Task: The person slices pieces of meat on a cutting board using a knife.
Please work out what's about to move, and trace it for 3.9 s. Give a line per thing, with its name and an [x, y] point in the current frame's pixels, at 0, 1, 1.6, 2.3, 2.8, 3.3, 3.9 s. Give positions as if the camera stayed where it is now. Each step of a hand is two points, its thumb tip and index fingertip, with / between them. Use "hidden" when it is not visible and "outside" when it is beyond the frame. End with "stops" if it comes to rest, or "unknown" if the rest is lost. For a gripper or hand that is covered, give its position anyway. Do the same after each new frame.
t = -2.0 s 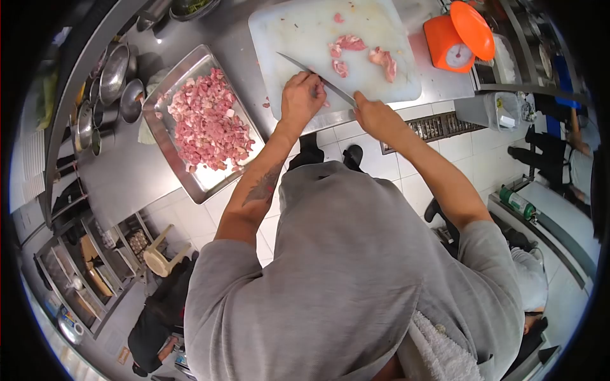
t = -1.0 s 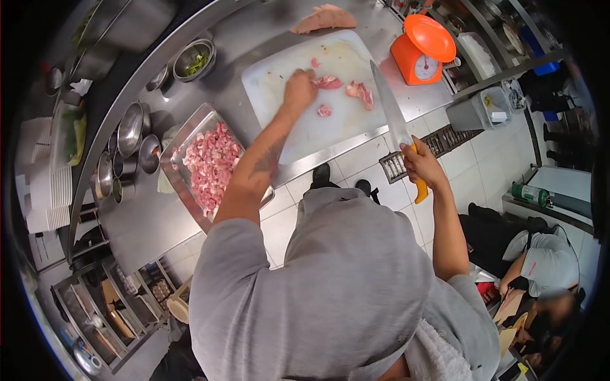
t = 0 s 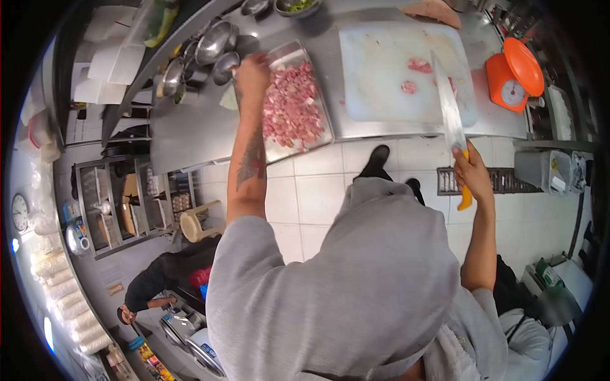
yellow-handled chef's knife: [455, 133] [431, 121] [431, 98] [417, 90] [453, 93] [478, 140] [461, 127]
thick pink piece of meat: [419, 65] [419, 65] [419, 65] [419, 65] [419, 65] [419, 65] [414, 45]
small round piece of meat: [408, 87] [402, 76] [397, 80] [397, 82] [389, 65] [299, 65] hidden
left hand: [263, 61]/[266, 54] [403, 82]/[406, 75] [401, 82]/[401, 77] [395, 76]/[395, 72] [402, 67]/[399, 67] [313, 60]/[308, 55] [414, 47]/[413, 45]
right hand: [454, 149]/[453, 150] [437, 148]/[444, 139] [431, 115]/[441, 113] [418, 106]/[427, 100] [445, 101]/[450, 100] [471, 157]/[470, 157] [453, 140]/[457, 145]

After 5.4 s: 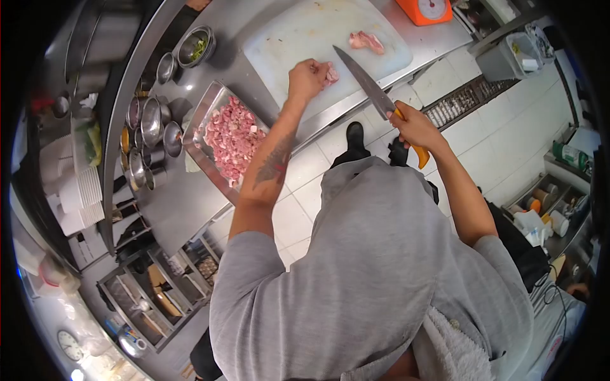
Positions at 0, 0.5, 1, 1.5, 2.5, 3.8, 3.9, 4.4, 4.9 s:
yellow-handled chef's knife: [383, 103] [372, 109] [360, 105] [322, 64] [386, 117] [339, 52] [334, 58] [342, 109] [340, 116]
thick pink piece of meat: [328, 73] [327, 76] [317, 77] [317, 75] [346, 81] [338, 57] stops
thin pink slice of meat: hidden hidden hidden hidden hidden [278, 64] [267, 65] [302, 83] [297, 79]
left hand: [329, 66]/[325, 72] [330, 75]/[328, 69] [326, 75]/[322, 70] [324, 75]/[320, 72] [338, 89]/[340, 80] [284, 68]/[282, 67] [274, 68]/[271, 65] [295, 81]/[293, 73] [283, 84]/[288, 81]
right hand: [388, 115]/[392, 114] [381, 121]/[376, 96] [372, 124]/[366, 95] [336, 87]/[325, 59] [390, 130]/[397, 125] [332, 56]/[347, 49] [324, 66]/[337, 55] [346, 126]/[356, 122] [342, 132]/[354, 131]

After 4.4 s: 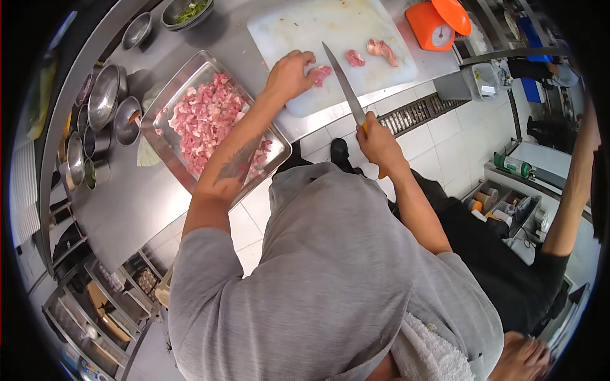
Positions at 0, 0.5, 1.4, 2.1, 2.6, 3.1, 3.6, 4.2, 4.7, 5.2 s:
yellow-handled chef's knife: [356, 110] [355, 116] [347, 107] [365, 110] [352, 78] [376, 89] [376, 108] [348, 106] [339, 116] [342, 100]
thin pink slice of meat: [319, 74] [314, 69] [315, 68] [314, 64] [312, 67] [310, 67] [313, 67] [313, 68] [310, 66] [305, 68]
left hand: [313, 70]/[311, 62] [295, 71]/[302, 68] [313, 71]/[314, 66] [312, 69]/[313, 65] [300, 55]/[298, 52] [329, 40]/[331, 33] [316, 58]/[327, 47] [314, 75]/[312, 61] [310, 70]/[312, 65] [305, 72]/[306, 65]
right hand: [359, 127]/[369, 125] [356, 132]/[367, 133] [353, 126]/[359, 117] [374, 126]/[380, 120] [349, 86]/[357, 91] [373, 95]/[375, 102] [373, 116]/[374, 123] [352, 120]/[361, 118] [343, 135]/[351, 133] [347, 114]/[355, 112]

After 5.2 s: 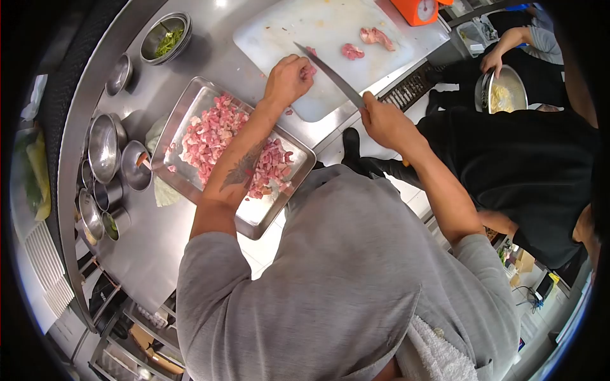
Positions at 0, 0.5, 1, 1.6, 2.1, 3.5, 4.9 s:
yellow-handled chef's knife: [356, 98] [331, 77] [333, 108] [411, 83] [372, 118] [387, 93] [383, 74]
thick pink piece of meat: [353, 51] [353, 51] [353, 51] [358, 54] [314, 72] [315, 78] [336, 75]
thin pink slice of meat: [308, 71] [304, 72] [287, 68] hidden hidden hidden hidden
left hand: [308, 76]/[307, 68] [307, 76]/[305, 71] [295, 69]/[292, 58] [355, 52]/[354, 44] [298, 70]/[304, 65] [306, 75]/[323, 69] [341, 78]/[331, 70]
right hand: [364, 111]/[371, 107] [337, 82]/[341, 85] [335, 118]/[340, 121] [404, 96]/[412, 101] [373, 129]/[384, 129] [384, 101]/[393, 110] [400, 88]/[396, 76]

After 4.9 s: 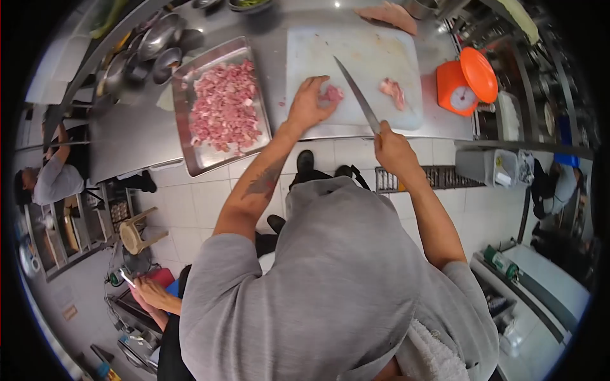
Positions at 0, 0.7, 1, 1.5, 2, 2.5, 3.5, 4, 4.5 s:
yellow-handled chef's knife: [372, 118] [360, 106] [369, 135] [360, 111] [333, 90] [361, 99] [428, 117] [419, 152] [392, 129]
long fatty piece of meat: [393, 91] [393, 91] [393, 91] [393, 91] [393, 91] [393, 91] [393, 91] [382, 41] [356, 84]
left hand: [334, 100]/[331, 89] [334, 95]/[332, 91] [331, 96]/[330, 92] [328, 94]/[328, 91] [325, 97]/[325, 93] [322, 50]/[329, 51] [350, 86]/[363, 78] [376, 41]/[381, 36] [351, 88]/[351, 81]
right hand: [378, 136]/[384, 127] [367, 118]/[369, 113] [377, 148]/[378, 140] [367, 118]/[372, 117] [337, 101]/[340, 98] [360, 100]/[362, 107] [423, 128]/[419, 127] [416, 163]/[415, 162] [391, 146]/[400, 143]

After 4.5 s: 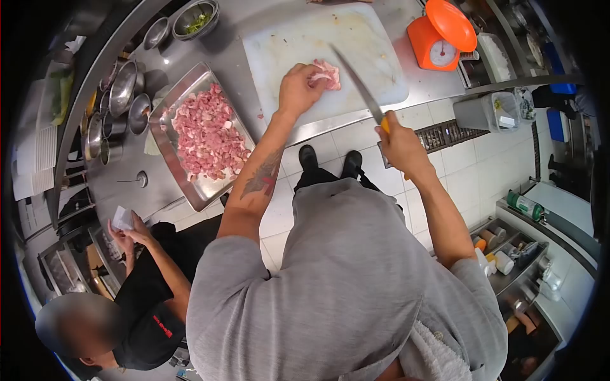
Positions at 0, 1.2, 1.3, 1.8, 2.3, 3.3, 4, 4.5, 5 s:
yellow-handled chef's knife: [376, 110] [392, 134] [382, 124] [348, 129] [320, 84] [332, 120] [348, 80] [354, 131] [326, 108]
left hand: [322, 80]/[319, 73] [319, 91]/[310, 85] [324, 93]/[319, 87] [299, 98]/[300, 89] [292, 95]/[292, 84] [299, 98]/[299, 92] [292, 93]/[303, 81] [304, 102]/[300, 97] [300, 105]/[297, 100]
right hand: [380, 129]/[388, 123] [399, 151]/[408, 146] [386, 141]/[396, 138] [355, 147]/[363, 138] [323, 91]/[328, 84] [339, 136]/[345, 131] [347, 88]/[351, 94] [365, 147]/[372, 141] [335, 120]/[340, 112]

